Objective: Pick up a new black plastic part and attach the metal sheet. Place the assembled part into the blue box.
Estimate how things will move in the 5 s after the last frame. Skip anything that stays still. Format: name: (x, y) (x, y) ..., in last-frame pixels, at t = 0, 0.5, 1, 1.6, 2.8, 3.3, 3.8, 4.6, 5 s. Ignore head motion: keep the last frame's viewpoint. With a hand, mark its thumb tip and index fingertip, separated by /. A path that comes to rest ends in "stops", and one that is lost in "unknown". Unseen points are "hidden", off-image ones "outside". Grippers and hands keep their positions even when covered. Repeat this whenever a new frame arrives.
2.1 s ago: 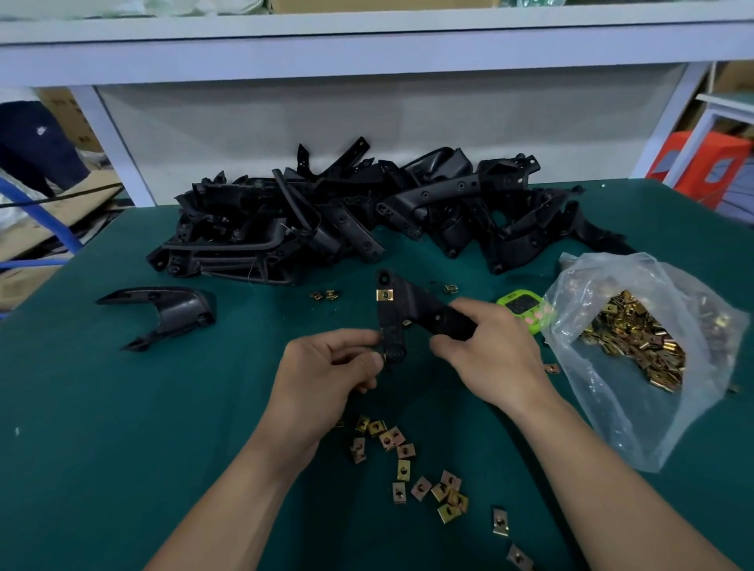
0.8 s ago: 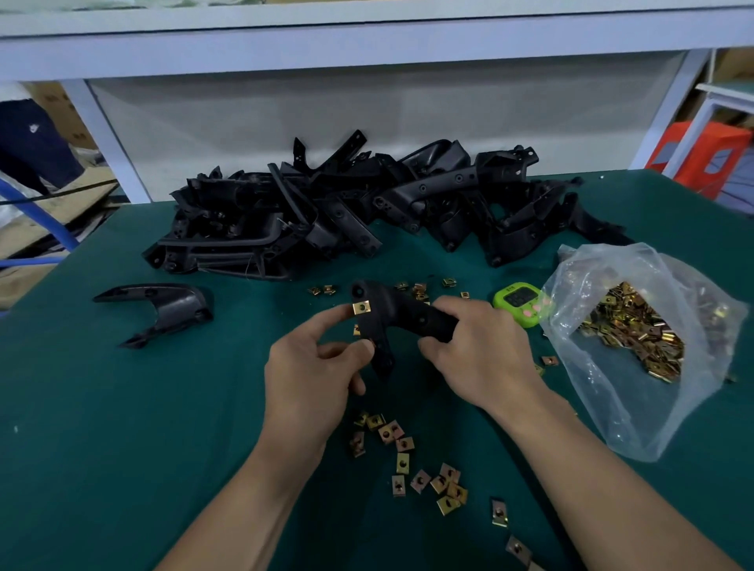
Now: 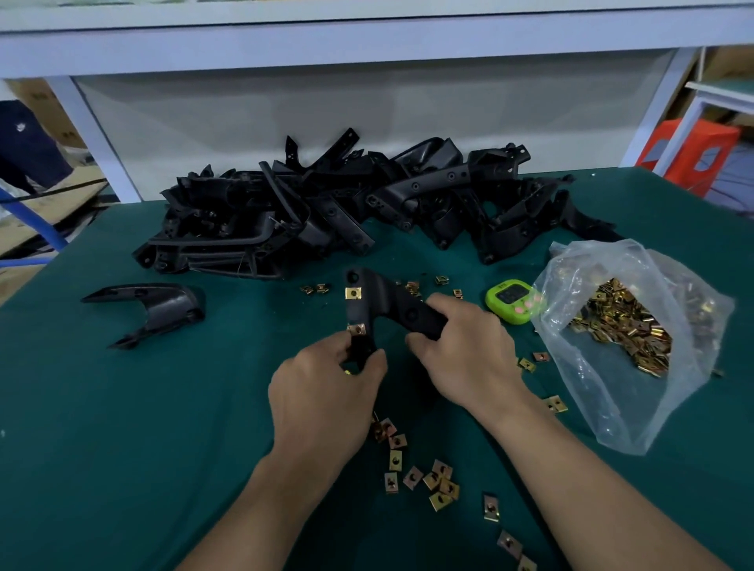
black plastic bracket: (386, 299) (380, 284) (592, 269) outside outside hidden hidden hidden hidden
brass metal clip: (357, 330) (346, 315) (539, 275) outside outside hidden hidden hidden hidden
left hand: (380, 344)/(374, 355) (361, 333)/(358, 359) (617, 258)/(577, 187) unknown
right hand: (410, 332)/(429, 332) (405, 336)/(429, 341) (631, 404)/(694, 417) outside outside outside outside (361, 281)/(380, 246) (344, 247)/(355, 229)

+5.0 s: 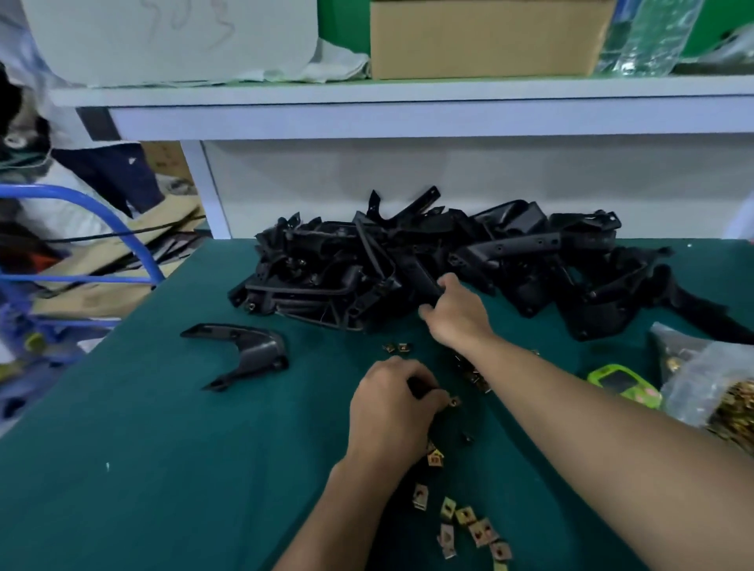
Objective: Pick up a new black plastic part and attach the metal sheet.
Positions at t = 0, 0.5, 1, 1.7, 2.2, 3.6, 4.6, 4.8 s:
black plastic bracket: (419, 278) (516, 321) (483, 393) (534, 380) (516, 383) (532, 389) (523, 400) (522, 404)
brass metal clip: hidden hidden hidden hidden hidden (451, 415) (489, 401) (486, 400)
left hand: (444, 389)/(437, 386) (425, 389)/(433, 388) (443, 414)/(446, 379) (469, 419)/(465, 389) (446, 393)/(457, 392) (447, 378)/(458, 382) (489, 411)/(484, 390) (481, 409)/(483, 392)
right hand: (425, 305)/(437, 287) (546, 369)/(544, 360) (518, 435)/(511, 382) (590, 377)/(540, 416) (562, 376)/(553, 432) (536, 425)/(547, 424) (552, 436)/(561, 442) (555, 443)/(560, 444)

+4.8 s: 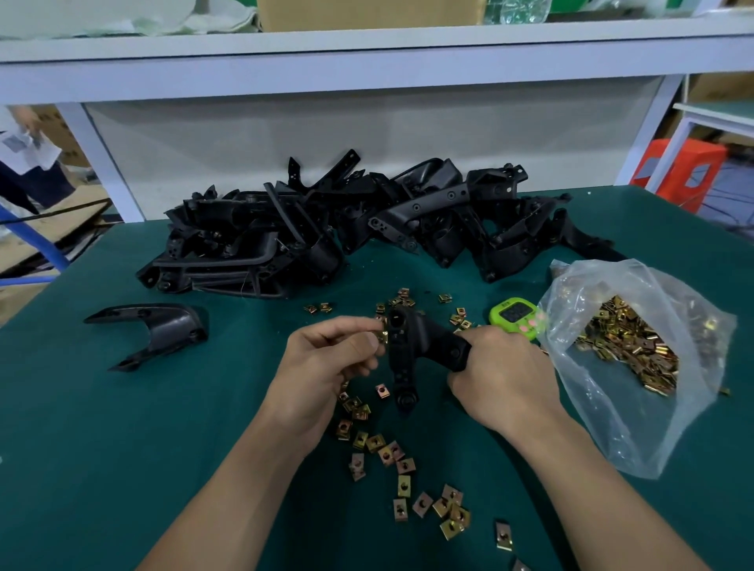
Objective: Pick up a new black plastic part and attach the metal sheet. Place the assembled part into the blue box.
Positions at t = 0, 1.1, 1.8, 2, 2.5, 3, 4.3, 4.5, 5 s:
black plastic bracket: (422, 338) (416, 342) (432, 325) (432, 327) (433, 326) (426, 333) (433, 324) (430, 325) (414, 331)
brass metal clip: (384, 337) (386, 333) (416, 305) (415, 305) (414, 305) (403, 327) (413, 307) (410, 305) (393, 308)
brass metal clip: hidden hidden (363, 360) (367, 359) (379, 357) (391, 354) (408, 345) (402, 341) (387, 344)
left hand: (379, 345)/(382, 330) (391, 333)/(396, 344) (334, 330)/(338, 306) (369, 362)/(371, 347) (377, 346)/(379, 336) (393, 360)/(397, 344) (432, 354)/(426, 390) (419, 351)/(410, 366) (392, 356)/(380, 291)
right hand: (462, 372)/(463, 371) (462, 370)/(453, 361) (458, 364)/(465, 365) (460, 367)/(460, 362) (458, 360)/(454, 354) (467, 362)/(455, 352) (464, 361)/(456, 337) (460, 364)/(452, 340) (421, 361)/(433, 349)

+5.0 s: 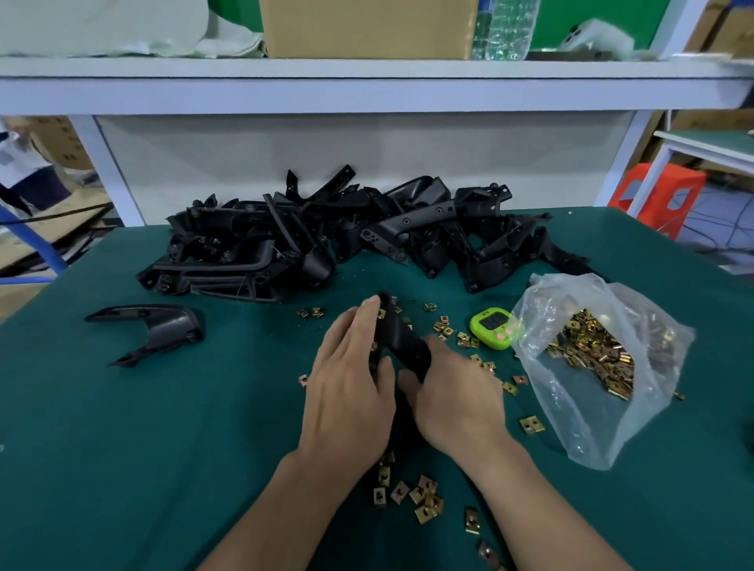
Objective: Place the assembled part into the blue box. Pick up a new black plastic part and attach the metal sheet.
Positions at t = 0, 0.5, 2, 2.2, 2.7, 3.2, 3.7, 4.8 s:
black plastic bracket: (399, 336) (428, 326) outside outside hidden hidden hidden hidden
brass metal clip: (381, 313) (395, 304) hidden hidden hidden hidden hidden hidden
left hand: (378, 358)/(368, 297) (398, 346)/(383, 278) outside outside outside (571, 381)/(578, 361) (376, 364)/(338, 318) (321, 289)/(316, 270)
right hand: (405, 364)/(416, 353) (449, 394)/(450, 371) outside outside outside (593, 420)/(561, 358) (404, 321)/(419, 283) (405, 253)/(407, 247)

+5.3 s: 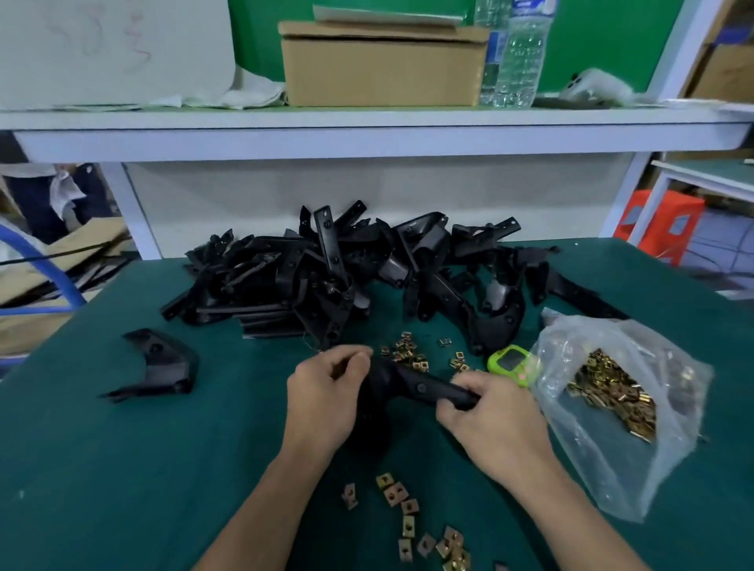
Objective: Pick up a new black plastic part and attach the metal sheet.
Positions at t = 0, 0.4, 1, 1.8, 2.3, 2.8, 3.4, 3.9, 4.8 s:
black plastic bracket: (401, 384) (444, 383) (434, 385) (435, 383) (436, 388) (437, 387) (437, 388) (433, 393) (432, 394)
brass metal clip: hidden hidden hidden hidden hidden hidden (384, 397) (391, 390) (399, 391)
left hand: (362, 351)/(375, 346) (363, 379)/(364, 355) (361, 382)/(377, 369) (378, 392)/(391, 371) (368, 390)/(375, 371) (354, 377)/(364, 359) (377, 390)/(381, 404) (380, 380)/(389, 376) (403, 401)/(406, 380)
right hand: (441, 401)/(444, 403) (454, 403)/(454, 379) (442, 402)/(444, 378) (441, 404)/(440, 381) (439, 407)/(437, 382) (444, 408)/(441, 383) (442, 409)/(440, 387) (440, 413)/(438, 389) (444, 416)/(440, 387)

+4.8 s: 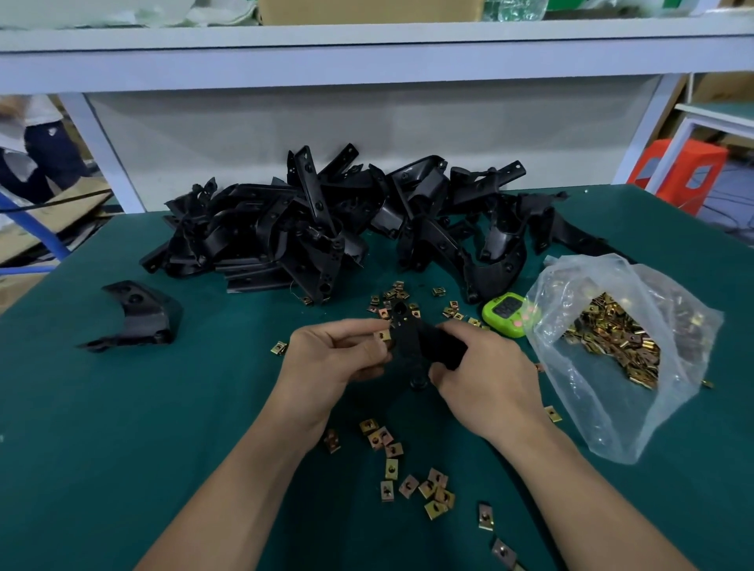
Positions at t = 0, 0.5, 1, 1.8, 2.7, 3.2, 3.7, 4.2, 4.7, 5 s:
black plastic bracket: (422, 341) (419, 350) (417, 351) (418, 348) (420, 349) (424, 346) (422, 348) (421, 352) (411, 355) (406, 353)
left hand: (388, 347)/(391, 325) (378, 352)/(392, 333) (384, 354)/(384, 330) (376, 338)/(383, 336) (358, 329)/(372, 318) (368, 325)/(365, 331) (387, 344)/(387, 330) (387, 350)/(389, 326) (384, 344)/(387, 313) (355, 317)/(378, 320)
right hand: (434, 364)/(430, 335) (433, 368)/(427, 323) (436, 367)/(429, 321) (441, 366)/(428, 322) (442, 367)/(430, 327) (443, 364)/(433, 322) (443, 367)/(431, 323) (442, 368)/(429, 325) (436, 370)/(424, 350) (428, 369)/(421, 349)

